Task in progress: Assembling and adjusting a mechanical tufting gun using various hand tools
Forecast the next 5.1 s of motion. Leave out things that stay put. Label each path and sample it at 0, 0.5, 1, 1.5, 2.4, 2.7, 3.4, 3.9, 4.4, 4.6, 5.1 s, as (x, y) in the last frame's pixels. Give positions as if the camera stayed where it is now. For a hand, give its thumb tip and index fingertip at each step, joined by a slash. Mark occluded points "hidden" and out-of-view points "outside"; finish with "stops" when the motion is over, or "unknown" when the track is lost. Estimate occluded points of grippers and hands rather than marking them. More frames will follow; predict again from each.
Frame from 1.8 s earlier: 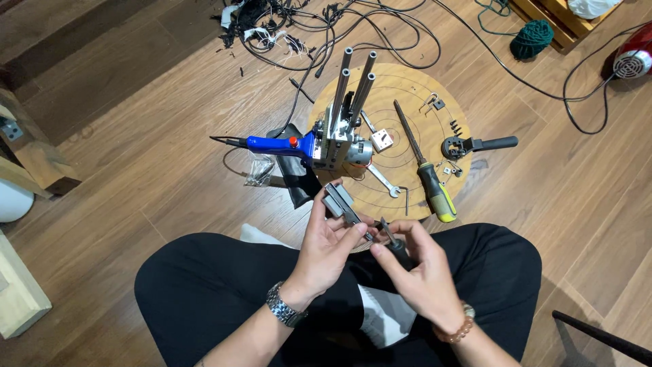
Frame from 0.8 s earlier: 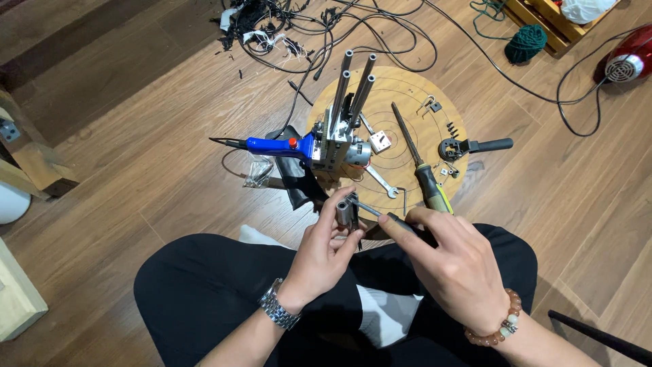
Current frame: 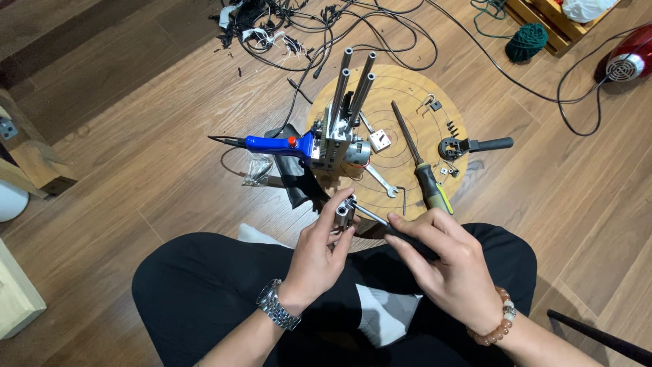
silver metal scissor and slider block assembly: (345, 215) (347, 219) (343, 214) (337, 215) (328, 223) (325, 223) (329, 221) (326, 210) stops
black-handled screwdriver: (393, 229) (405, 217) (391, 231) (374, 232) (367, 242) (371, 247) (378, 248) (382, 222) (367, 219) (365, 218) (354, 216)
left hand: (354, 229)/(353, 190) (361, 238)/(355, 196) (351, 214)/(362, 200) (351, 219)/(354, 201) (340, 226)/(343, 207) (337, 225)/(338, 204) (338, 224)/(339, 203) (339, 205)/(349, 198) (342, 210)/(352, 204) (343, 213)/(349, 211) (340, 216)/(340, 200)
right hand: (390, 244)/(389, 218) (404, 232)/(407, 207) (391, 250)/(386, 217) (381, 254)/(377, 221) (374, 262)/(363, 230) (368, 262)/(359, 232) (385, 251)/(361, 235) (389, 240)/(374, 213) (375, 241)/(365, 215) (373, 242)/(365, 216) (375, 247)/(352, 209)

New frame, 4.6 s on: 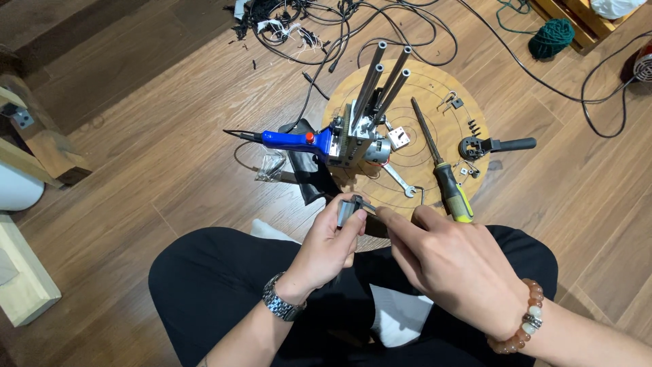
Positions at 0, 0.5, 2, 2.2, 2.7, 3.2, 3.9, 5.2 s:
silver metal scissor and slider block assembly: (346, 211) (345, 213) (339, 210) (340, 211) (340, 210) (336, 210) (325, 210) (329, 207)
black-handled screwdriver: (385, 218) (375, 216) (384, 210) (379, 213) (367, 212) (361, 211) (359, 219) (392, 208)
left hand: (362, 212)/(368, 210) (359, 215)/(359, 198) (351, 200)/(359, 202) (352, 203)/(364, 198) (355, 206)/(362, 200) (351, 208)/(355, 196) (336, 207)/(335, 192) (343, 196)/(349, 192)
right hand: (393, 243)/(386, 216) (396, 248)/(372, 208) (389, 229)/(382, 202) (384, 232)/(375, 202) (386, 238)/(372, 202) (385, 238)/(372, 212) (362, 233)/(354, 223) (386, 216)/(370, 198)

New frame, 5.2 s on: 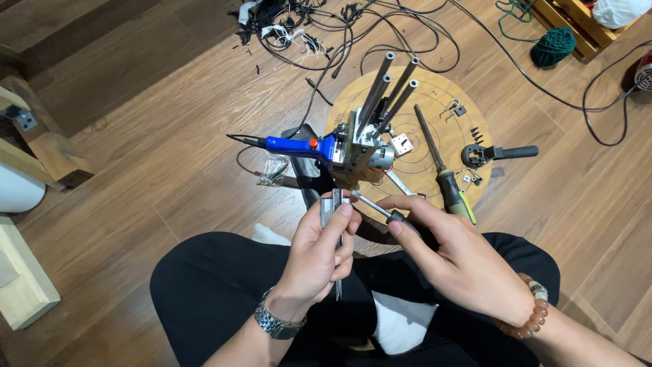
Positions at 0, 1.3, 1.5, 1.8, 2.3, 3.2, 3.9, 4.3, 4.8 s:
black-handled screwdriver: (397, 218) (348, 218) (347, 214) (348, 214) (348, 214) (361, 231) (361, 222) (355, 224) (354, 226)
left hand: (347, 205)/(353, 201) (338, 216)/(342, 198) (339, 217)/(341, 200) (339, 215)/(342, 198) (341, 215)/(343, 198) (341, 224)/(339, 204) (352, 221)/(349, 200) (347, 221)/(347, 202) (346, 222)/(345, 202)
right hand: (391, 227)/(374, 208) (368, 251)/(350, 216) (365, 252)/(351, 216) (371, 252)/(349, 212) (372, 256)/(350, 214) (376, 257)/(351, 222) (383, 256)/(361, 219) (377, 258)/(357, 221) (381, 259)/(353, 221)

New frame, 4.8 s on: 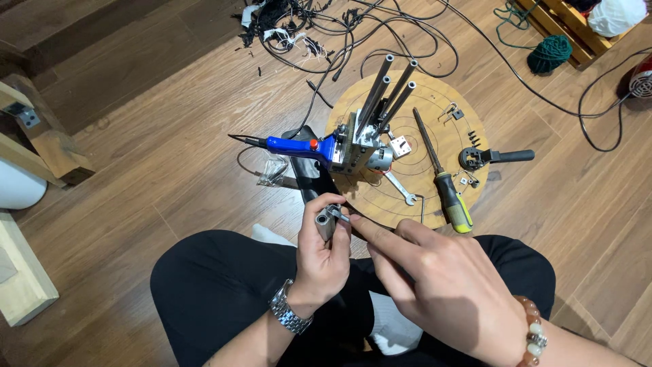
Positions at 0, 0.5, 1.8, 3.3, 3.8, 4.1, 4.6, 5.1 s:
silver metal scissor and slider block assembly: (326, 221) (334, 224) (345, 233) (345, 233) (342, 233) (340, 232) stops
black-handled screwdriver: (351, 222) (372, 235) (379, 243) (377, 243) (382, 245) (385, 245) (382, 246) (389, 253)
left hand: (343, 219)/(343, 200) (346, 224)/(344, 203) (354, 232)/(354, 214) (356, 233)/(354, 214) (356, 231)/(352, 213) (352, 230)/(350, 211) stops
right hand: (377, 255)/(350, 217) (375, 236)/(358, 257) (379, 247)/(356, 258) (381, 256)/(380, 260) (383, 248)/(374, 259) (380, 251)/(385, 263) (377, 253)/(385, 274) (383, 246)/(354, 255)

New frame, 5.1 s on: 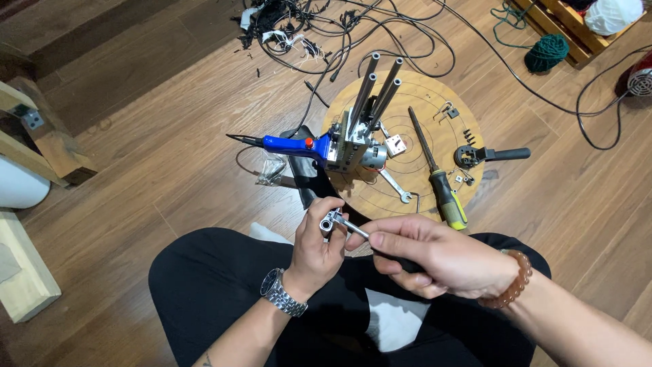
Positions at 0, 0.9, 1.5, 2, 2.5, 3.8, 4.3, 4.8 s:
silver metal scissor and slider block assembly: (329, 222) (334, 219) (319, 216) (316, 220) (312, 218) (315, 222) stops
black-handled screwdriver: (378, 245) (373, 233) (362, 233) (348, 228) (343, 232) (346, 241) stops
left hand: (343, 222)/(340, 202) (348, 220)/(344, 197) (307, 196)/(329, 196) (302, 190)/(326, 205) (296, 192)/(326, 209) (307, 213)/(328, 225) stops
right hand: (372, 238)/(345, 247) (369, 234)/(352, 252) (358, 237)/(337, 241) (344, 224)/(334, 244) (340, 230)/(325, 248) (334, 245)/(329, 256) (336, 246)/(331, 250) (345, 237)/(325, 258)

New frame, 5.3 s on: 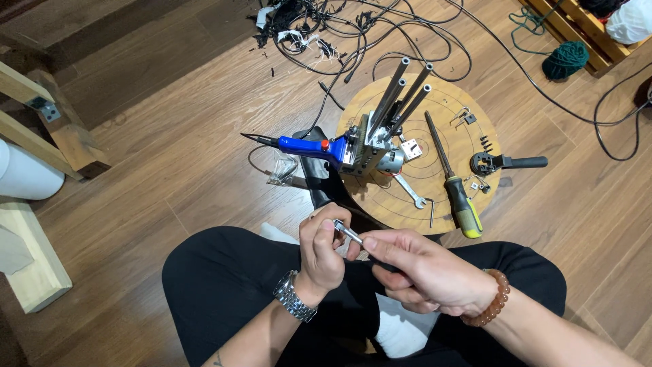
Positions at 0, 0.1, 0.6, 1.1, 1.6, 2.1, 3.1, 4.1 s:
silver metal scissor and slider block assembly: (337, 226) (337, 226) (340, 225) (329, 217) (330, 221) (328, 221) (318, 222) (310, 222)
black-handled screwdriver: (370, 250) (369, 249) (373, 249) (405, 239) (396, 205) (394, 196) stops
left hand: (329, 221)/(350, 232) (329, 221)/(350, 234) (332, 220)/(351, 233) (311, 190)/(343, 201) (295, 186)/(334, 190) (293, 187)/(333, 189) (287, 180)/(316, 193) (268, 180)/(306, 194)
right hand: (366, 240)/(351, 261) (366, 240)/(348, 260) (370, 241)/(351, 258) (402, 228)/(385, 241) (401, 215)/(395, 196) (393, 205)/(395, 186) (346, 260)/(346, 244) (342, 256)/(341, 246)

